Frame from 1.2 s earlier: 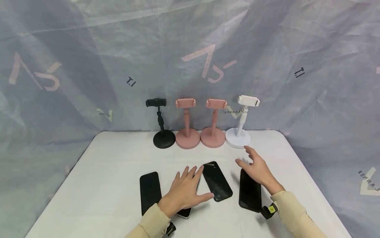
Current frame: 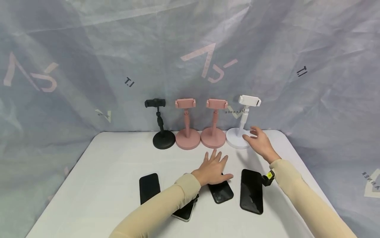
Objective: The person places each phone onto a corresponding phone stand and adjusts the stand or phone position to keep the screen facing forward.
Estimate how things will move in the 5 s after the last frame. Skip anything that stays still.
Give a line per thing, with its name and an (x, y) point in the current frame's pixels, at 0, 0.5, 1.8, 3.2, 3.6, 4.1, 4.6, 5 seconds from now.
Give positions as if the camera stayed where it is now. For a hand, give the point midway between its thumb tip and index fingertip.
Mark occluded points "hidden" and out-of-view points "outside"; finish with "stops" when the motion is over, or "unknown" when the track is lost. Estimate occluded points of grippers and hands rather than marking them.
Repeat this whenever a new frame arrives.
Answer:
white phone stand: (242, 123) (242, 123) (242, 123) (251, 137) (252, 140) (253, 143) (255, 146) (256, 147)
left hand: (231, 166) (233, 159) (237, 152) (239, 164) (241, 165) (243, 167) (243, 170) (244, 171)
right hand: (249, 130) (248, 120) (245, 115) (253, 129) (255, 133) (255, 137) (257, 140) (260, 139)

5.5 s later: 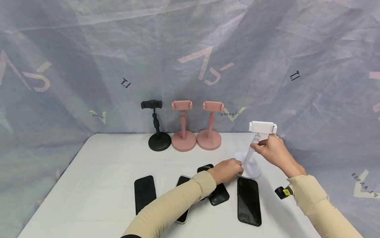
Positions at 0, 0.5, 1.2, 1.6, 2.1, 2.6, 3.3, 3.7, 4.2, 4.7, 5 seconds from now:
white phone stand: (251, 151) (252, 150) (253, 150) (255, 151) (260, 153) stops
large black phone: (249, 201) (249, 201) (249, 201) (249, 201) (249, 201) (249, 201) (253, 204) (253, 200) (250, 185) stops
left hand: (240, 174) (240, 174) (240, 174) (241, 178) (252, 201) (251, 210) (250, 210) (248, 198) (241, 183) (239, 193) (240, 193)
right hand: (257, 140) (262, 134) (264, 132) (263, 136) (256, 165) (260, 181) (258, 182) (256, 178) (257, 165) (254, 163) (254, 163)

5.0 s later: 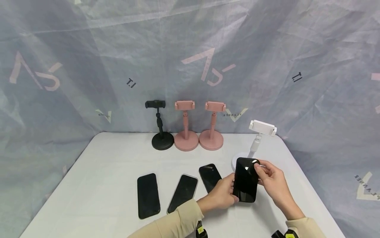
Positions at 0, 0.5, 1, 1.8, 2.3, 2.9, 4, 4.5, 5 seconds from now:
large black phone: (246, 180) (244, 177) (246, 169) (248, 162) (251, 153) (252, 149) (256, 148) (255, 144) (247, 147)
left hand: (241, 192) (239, 188) (239, 179) (239, 169) (241, 159) (242, 157) (246, 153) (247, 151) (240, 152)
right hand: (255, 163) (250, 165) (251, 165) (247, 169) (249, 164) (250, 161) (253, 157) (254, 154) (247, 157)

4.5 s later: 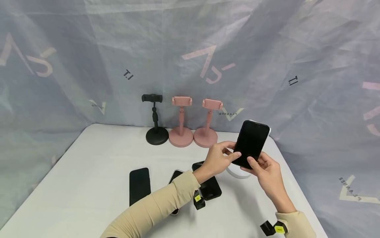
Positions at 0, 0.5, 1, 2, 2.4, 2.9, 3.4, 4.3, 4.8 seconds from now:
white phone stand: (239, 171) (239, 171) (239, 171) (239, 171) (239, 171) (239, 171) (244, 151) stops
large black phone: (251, 144) (242, 146) (238, 148) (262, 134) (268, 131) (265, 129) stops
left hand: (242, 150) (235, 151) (232, 153) (240, 138) (247, 127) (253, 123) (257, 123) stops
right hand: (249, 154) (242, 156) (239, 157) (257, 144) (263, 141) (260, 140) (260, 141) (272, 134) (269, 131)

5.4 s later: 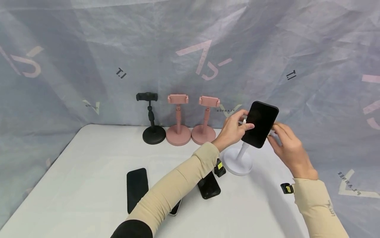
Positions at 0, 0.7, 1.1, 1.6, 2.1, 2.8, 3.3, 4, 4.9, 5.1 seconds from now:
left hand: (254, 121) (254, 120) (254, 121) (252, 120) (250, 123) (240, 147) (223, 151) (209, 145) (203, 143) (202, 144)
right hand: (270, 130) (272, 132) (272, 131) (270, 132) (271, 132) (252, 150) (231, 152) (212, 131) (205, 109) (204, 112)

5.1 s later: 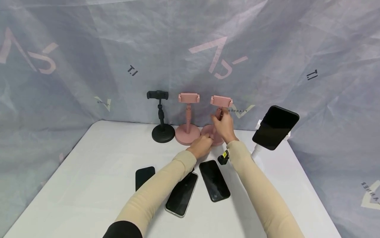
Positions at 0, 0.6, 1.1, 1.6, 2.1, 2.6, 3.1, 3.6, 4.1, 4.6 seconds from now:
pink phone stand: (216, 121) (217, 122) (218, 129) (219, 134) (220, 137) (222, 141) stops
glossy black phone: (214, 180) (214, 180) (214, 180) (214, 180) (214, 180) (216, 189) stops
left hand: (212, 145) (213, 144) (212, 151) (211, 158) (212, 161) (214, 165) (216, 167) (218, 170) (212, 170) (209, 172)
right hand: (216, 111) (218, 112) (218, 118) (220, 125) (221, 128) (223, 133) (224, 136) (225, 137) (224, 160) (219, 188)

